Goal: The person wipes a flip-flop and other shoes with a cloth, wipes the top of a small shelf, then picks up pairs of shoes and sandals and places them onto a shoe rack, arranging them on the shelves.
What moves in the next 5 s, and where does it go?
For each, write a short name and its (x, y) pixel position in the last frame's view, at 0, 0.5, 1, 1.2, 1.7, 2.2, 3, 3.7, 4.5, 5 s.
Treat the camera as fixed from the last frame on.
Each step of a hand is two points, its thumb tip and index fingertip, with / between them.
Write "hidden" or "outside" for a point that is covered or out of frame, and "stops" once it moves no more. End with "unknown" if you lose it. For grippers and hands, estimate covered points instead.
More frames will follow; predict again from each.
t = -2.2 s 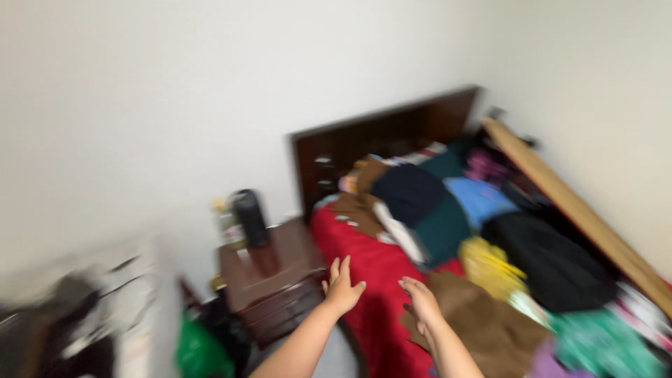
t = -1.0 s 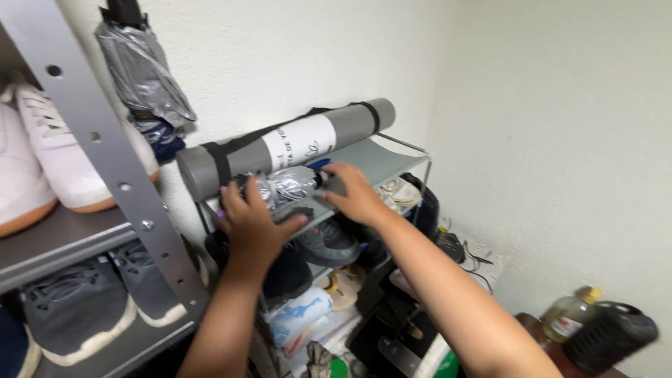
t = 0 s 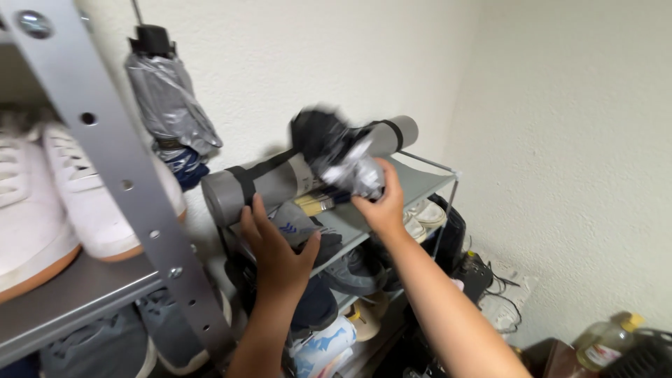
silver and black folding umbrella: (336, 152) (353, 178) (285, 185) (271, 196) (222, 177) (170, 87) (179, 96) (187, 103) (93, 87) (93, 87)
rolled gray yoga mat: (299, 173) (299, 173) (299, 173) (299, 173) (299, 173) (299, 173) (299, 173) (299, 173) (310, 168) (337, 144)
left hand: (317, 234)/(257, 196) (337, 240)/(303, 190) (312, 208)/(306, 185) (283, 206)/(285, 206) (192, 205)/(224, 181) (168, 158)/(198, 126) (211, 171)/(199, 160) (223, 192)/(216, 182) (238, 206)/(179, 219) (225, 200)/(187, 214)
right hand: (351, 194)/(371, 163) (383, 251)/(347, 240) (414, 267)/(404, 255) (422, 253)/(416, 261) (302, 56)/(305, 57) outside outside (215, 0)/(218, 3) (355, 137)/(343, 162) (386, 125)/(368, 126)

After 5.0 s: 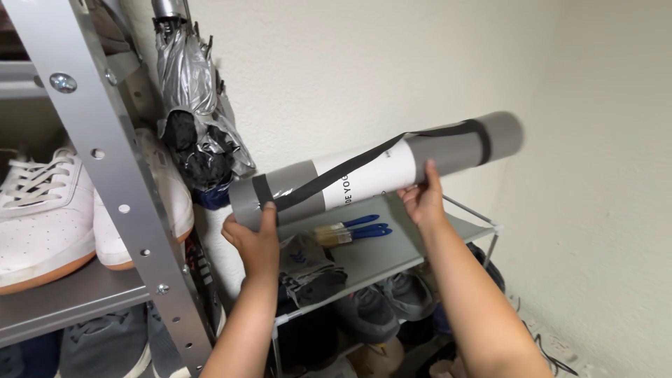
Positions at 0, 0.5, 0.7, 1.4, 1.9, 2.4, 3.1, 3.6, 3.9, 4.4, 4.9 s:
rolled gray yoga mat: (373, 171) (587, 211) outside outside outside (639, 264) (512, 216) (503, 209) (513, 213) stops
left hand: (270, 206)/(239, 212) (366, 202)/(358, 194) (445, 231)/(439, 221) (585, 333)/(594, 342) (597, 315)/(609, 322) (534, 268)/(544, 273) (478, 259)/(473, 262) (481, 263)/(473, 267) (481, 267)/(475, 270) (488, 263)/(482, 265) (544, 285)/(535, 271)
right hand: (430, 160)/(414, 160) outside/(657, 192) outside outside outside (615, 280)/(618, 266) (498, 231)/(511, 212) (483, 224)/(506, 204) (489, 232)/(519, 210) (497, 236)/(534, 216) (533, 297)/(540, 274)

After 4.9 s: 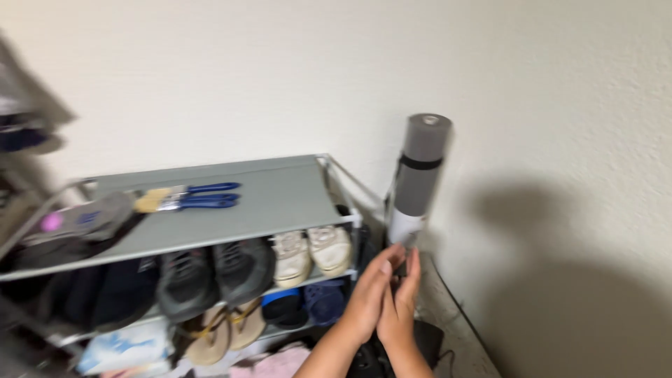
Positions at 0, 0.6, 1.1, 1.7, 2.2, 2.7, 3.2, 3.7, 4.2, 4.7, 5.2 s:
bunch of blue-handled paintbrushes: (187, 197) (187, 197) (216, 190) (241, 170) (225, 160) (225, 160) (226, 159) (234, 158) (272, 132) (346, 202) outside
bundle of gray socks with blue marks: (89, 226) (89, 226) (168, 213) (162, 202) (179, 205) (155, 178) (183, 199) (182, 195) (192, 189) (224, 194) outside
left hand: (383, 265)/(396, 249) (199, 291)/(212, 276) (164, 203)/(151, 181) (177, 206)/(144, 188) (182, 218)/(170, 205) (166, 184)/(139, 175) (186, 214)/(158, 184) (183, 211)/(168, 178) (202, 203)/(181, 173) (250, 195)/(242, 153) outside
right hand: (384, 277)/(414, 254) (223, 292)/(247, 251) (223, 192)/(233, 168) (247, 185)/(259, 179) (230, 175)/(243, 169) (230, 176)/(242, 168) (229, 176)/(242, 169) (241, 173)/(250, 169) (277, 158)/(291, 143) (322, 205)/(326, 197) outside

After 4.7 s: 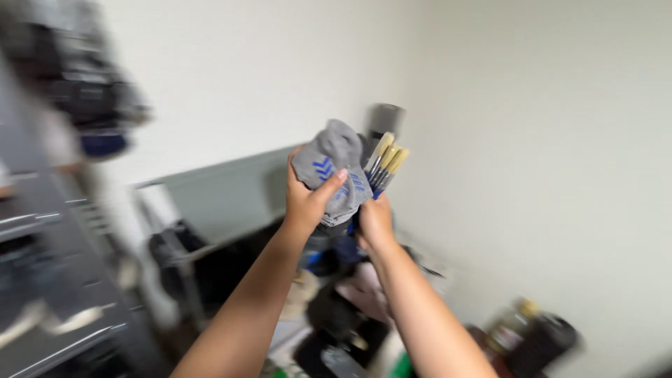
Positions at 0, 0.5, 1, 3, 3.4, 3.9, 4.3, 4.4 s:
bunch of blue-handled paintbrushes: (381, 173) (585, 337) outside hidden hidden hidden hidden hidden
bundle of gray socks with blue marks: (332, 173) (534, 295) outside hidden hidden hidden hidden hidden
pink cloth: (364, 292) (364, 292) (364, 292) (364, 292) (364, 292) (414, 348) (296, 236) (289, 237)
left hand: (344, 173)/(317, 148) (540, 287)/(543, 279) outside outside outside outside (193, 289)/(181, 279) (191, 297)/(181, 279)
right hand: (354, 181)/(350, 177) (564, 332)/(550, 322) outside outside outside (406, 343)/(414, 332) (315, 234)/(313, 226) (299, 242)/(285, 227)

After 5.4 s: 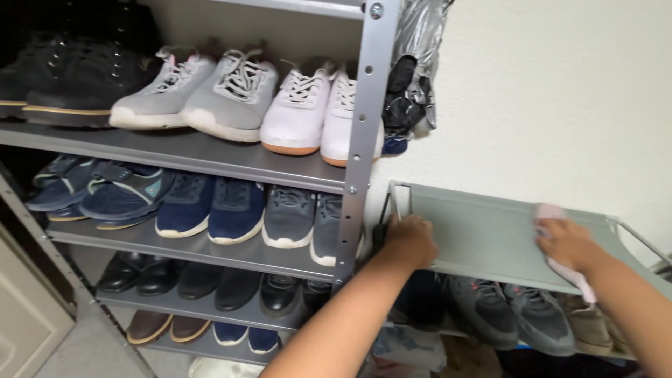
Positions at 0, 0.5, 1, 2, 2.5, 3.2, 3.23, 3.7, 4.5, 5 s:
pink cloth: (554, 236) (412, 200) (568, 235) (651, 268) (472, 246) (563, 264) (537, 258) (510, 274) outside outside
left hand: (430, 242)/(425, 231) (422, 243)/(423, 202) (421, 248)/(421, 216) (415, 246)/(413, 222) (405, 239)/(410, 223) (403, 233)/(411, 221) (405, 232)/(412, 221) (412, 238)/(412, 222) (420, 243)/(412, 222) (412, 243)/(405, 222)
right hand: (537, 241)/(535, 225) (411, 230)/(404, 217) (554, 249)/(545, 233) (633, 278)/(640, 271) (416, 251)/(419, 255) (538, 260)/(542, 271) (514, 263)/(518, 270) (496, 279)/(492, 269) outside outside

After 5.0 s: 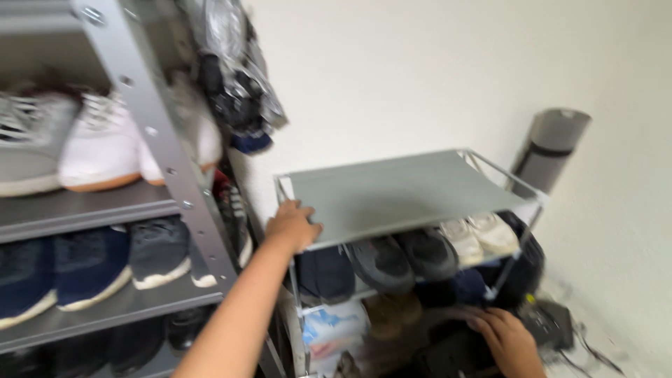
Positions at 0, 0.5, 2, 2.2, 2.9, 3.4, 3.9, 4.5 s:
pink cloth: (462, 315) hidden hidden hidden hidden (508, 362) stops
blue slip-on shoe: outside outside outside outside outside (337, 294) (541, 188) (514, 176)
left hand: (320, 225)/(311, 207) (270, 251)/(272, 240) outside outside unknown
right hand: (475, 322)/(476, 312) (360, 273)/(359, 251) outside outside unknown

